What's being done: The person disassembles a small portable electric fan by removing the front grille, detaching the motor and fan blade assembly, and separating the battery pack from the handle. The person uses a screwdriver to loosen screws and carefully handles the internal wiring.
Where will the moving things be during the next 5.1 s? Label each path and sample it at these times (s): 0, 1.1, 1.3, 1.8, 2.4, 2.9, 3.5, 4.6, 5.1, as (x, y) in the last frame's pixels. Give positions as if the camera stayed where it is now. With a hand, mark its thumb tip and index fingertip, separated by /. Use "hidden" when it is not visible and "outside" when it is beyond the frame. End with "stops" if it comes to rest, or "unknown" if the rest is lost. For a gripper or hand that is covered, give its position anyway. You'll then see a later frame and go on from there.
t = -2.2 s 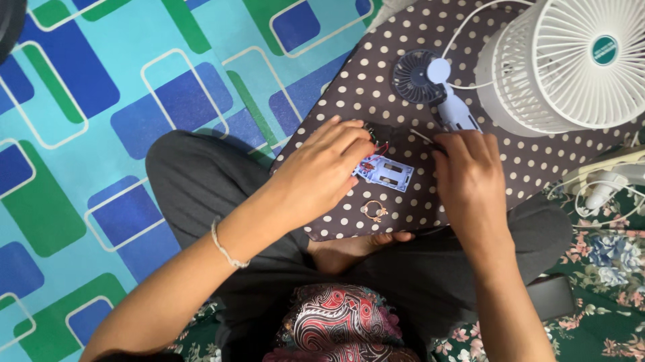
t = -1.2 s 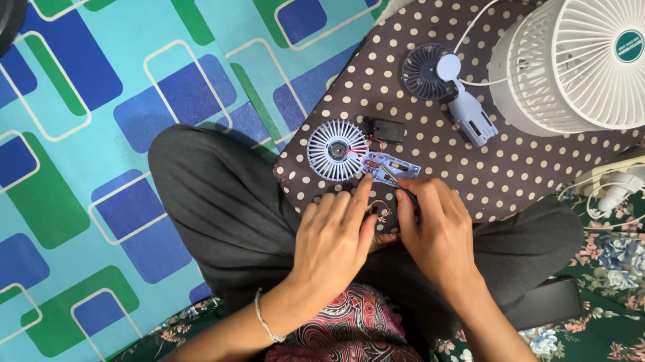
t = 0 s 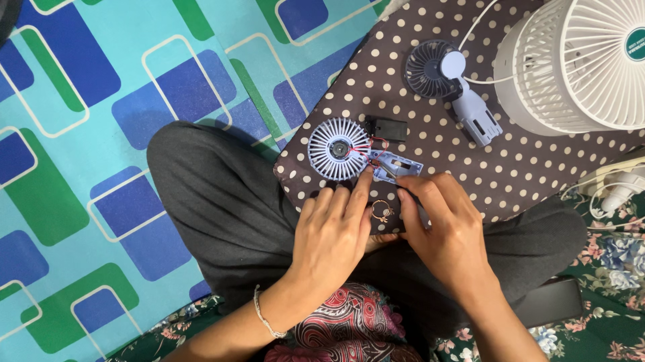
opened light-blue mini fan body with motor: (361, 157) (357, 158) (358, 159) (358, 161) (388, 172) (415, 165) (409, 163) (408, 166) (410, 168)
small black-handled screwdriver: (401, 186) (394, 176) (390, 173) (399, 168) (442, 201) (459, 220) (461, 204) (448, 195) (475, 206)
black battery pack: (389, 129) (389, 129) (389, 129) (389, 129) (426, 146) (452, 168) stops
left hand: (367, 210)/(367, 169) (362, 208)/(364, 167) (361, 207)/(364, 169) (362, 211)/(365, 167) (371, 186)/(383, 127) (399, 187)/(403, 155) (399, 199)/(400, 180) (391, 204)/(402, 183) (389, 206)/(400, 187)
right hand: (404, 194)/(405, 180) (398, 188)/(397, 172) (395, 185)/(394, 173) (400, 174)/(399, 160) (439, 204)/(447, 193) (448, 216)/(467, 212) (451, 198)/(465, 195) (427, 193)/(439, 185) (457, 200)/(466, 196)

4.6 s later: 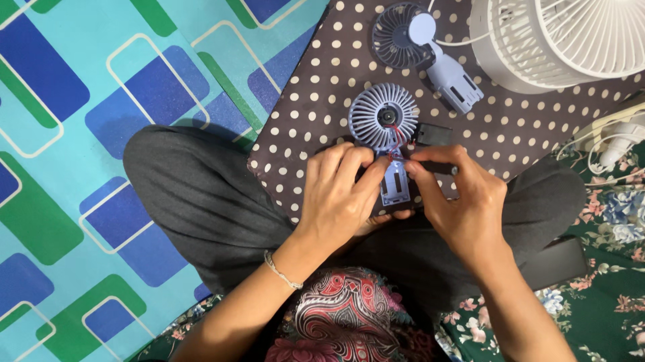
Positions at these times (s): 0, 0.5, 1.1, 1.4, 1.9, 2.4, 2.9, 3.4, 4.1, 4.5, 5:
small black-handled screwdriver: (433, 164) (462, 173) (445, 179) (443, 178) (435, 169) (434, 166) (430, 167) (447, 141) (410, 192) (423, 191) (425, 189)
left hand: (377, 181)/(385, 158) (375, 183)/(382, 162) (373, 180)/(382, 157) (373, 178)/(384, 156) (388, 188)/(385, 157) (413, 209)/(385, 159) (407, 208)/(386, 159) (372, 177)/(384, 154) (380, 166)/(390, 94) (385, 161)/(387, 97) (385, 161)/(385, 97)
right hand: (412, 165)/(423, 155) (443, 168)/(452, 163) (430, 172)/(440, 166) (429, 170)/(439, 166) (418, 167)/(431, 158) (413, 164)/(427, 155) (410, 163)/(423, 156) (443, 167)/(449, 154) (413, 199)/(414, 193) (422, 192)/(427, 189) (425, 190)/(430, 187)

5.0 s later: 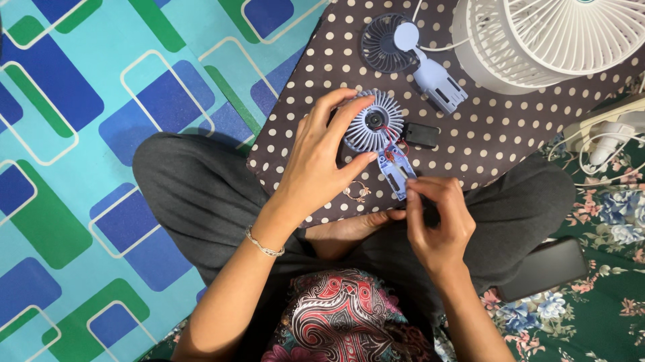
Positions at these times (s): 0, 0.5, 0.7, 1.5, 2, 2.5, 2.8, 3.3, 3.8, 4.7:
small black-handled screwdriver: (413, 187) (416, 188) (417, 188) (419, 189) (430, 182) (441, 174) (432, 182) (422, 181) stops
left hand: (373, 160)/(369, 99) (376, 157)/(390, 122) (388, 168)/(397, 155) (388, 157)/(397, 148) (389, 156)/(399, 148) (386, 156)/(399, 149) (388, 159)/(396, 150) stops
right hand: (414, 189)/(417, 185) (415, 190)/(417, 184) (415, 189)/(417, 183) (416, 189)/(420, 184) (428, 186)/(435, 180) (440, 177)/(445, 171) (432, 182)/(436, 176) (424, 184)/(424, 176) (423, 183)/(423, 174) (418, 185)/(418, 176)

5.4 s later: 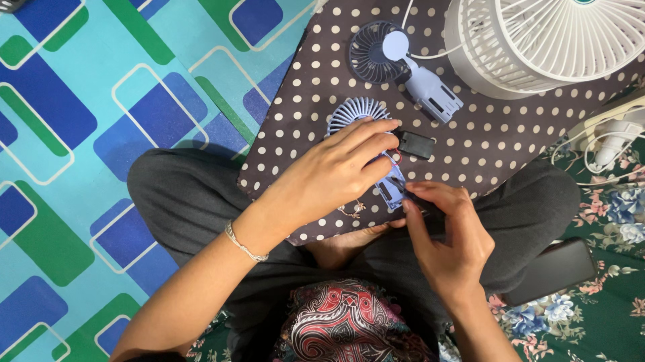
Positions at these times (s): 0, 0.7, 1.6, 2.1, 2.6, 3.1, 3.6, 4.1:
small black-handled screwdriver: (414, 197) (420, 192) (421, 185) (410, 189) (412, 179) (419, 175) (414, 158) (402, 168)
left hand: (370, 176)/(379, 163) (372, 175)/(380, 163) (368, 171)/(377, 161) (371, 171)/(382, 158) (360, 175)/(368, 160) (364, 192)/(369, 161) (378, 203)/(370, 164) (393, 218)/(371, 163)
right hand: (407, 200)/(423, 190) (422, 190)/(435, 184) (423, 184)/(432, 175) (411, 181)/(421, 179) (408, 174)/(415, 166) (422, 171)/(432, 164) (409, 157)/(419, 145) (395, 167)/(404, 154)

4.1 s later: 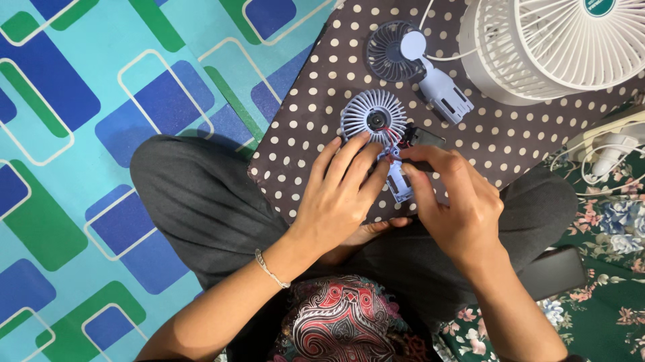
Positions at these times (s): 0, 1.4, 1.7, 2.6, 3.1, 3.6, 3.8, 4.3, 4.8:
opened light-blue mini fan body with motor: (385, 141) (387, 144) (385, 141) (387, 142) (385, 140) (385, 140) (388, 143) (387, 145) (401, 123)
small black-handled screwdriver: (418, 164) (414, 160) (430, 159) (439, 164) (431, 162) (426, 163) (427, 171) (468, 201) hidden
black battery pack: (426, 140) (426, 140) (426, 140) (426, 140) (426, 140) (426, 140) (426, 140) (428, 156) (444, 146)
left hand: (405, 213)/(385, 159) (383, 158)/(396, 133) (374, 158)/(378, 134) (369, 181)/(384, 157) (376, 185)/(384, 154) (394, 206)/(385, 159) (380, 186)/(387, 158) (375, 181)/(383, 162) (382, 161)/(394, 140)
right hand: (411, 162)/(421, 150) (411, 161)/(418, 148) (425, 157)/(440, 147) (433, 159)/(449, 149) (423, 158)/(438, 149) (412, 157)/(421, 146) (413, 161)/(422, 150) (473, 174)/(478, 154) (410, 186)/(426, 165)

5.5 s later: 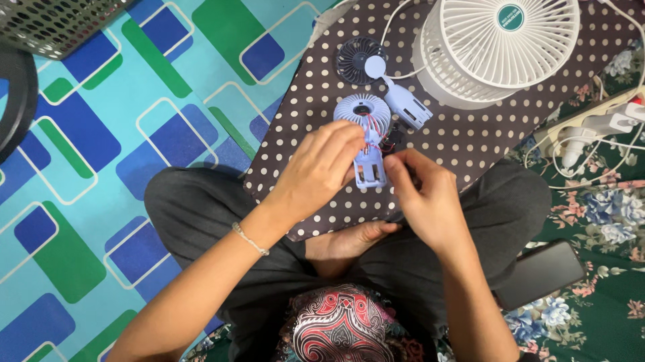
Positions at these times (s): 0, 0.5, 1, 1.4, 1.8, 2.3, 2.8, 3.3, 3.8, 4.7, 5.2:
opened light-blue mini fan body with motor: (367, 139) (362, 123) (354, 121) (359, 124) (363, 122) (363, 122) (364, 141) (355, 154) (337, 159) (335, 152) (334, 154)
black battery pack: (394, 140) hidden hidden hidden hidden hidden hidden (362, 132) (362, 137) (379, 167) (385, 168)
left hand: (354, 170)/(361, 140) (358, 140)/(349, 113) (348, 135)/(341, 106) (354, 134)/(347, 107) (352, 135)/(350, 108) (356, 136)/(349, 109) (359, 160)/(350, 137) (340, 162)/(342, 143) (336, 179)/(337, 171) (329, 179)/(332, 165) (339, 177)/(338, 151)
right hand: (390, 163)/(388, 168) (368, 135)/(369, 116) (358, 131)/(367, 119) (362, 128)/(371, 118) (363, 130)/(377, 127) (367, 127)/(379, 126) (382, 149)/(392, 132) (347, 209)/(363, 184) (376, 156)/(380, 118) (369, 177)/(384, 151) (388, 178)/(390, 158)

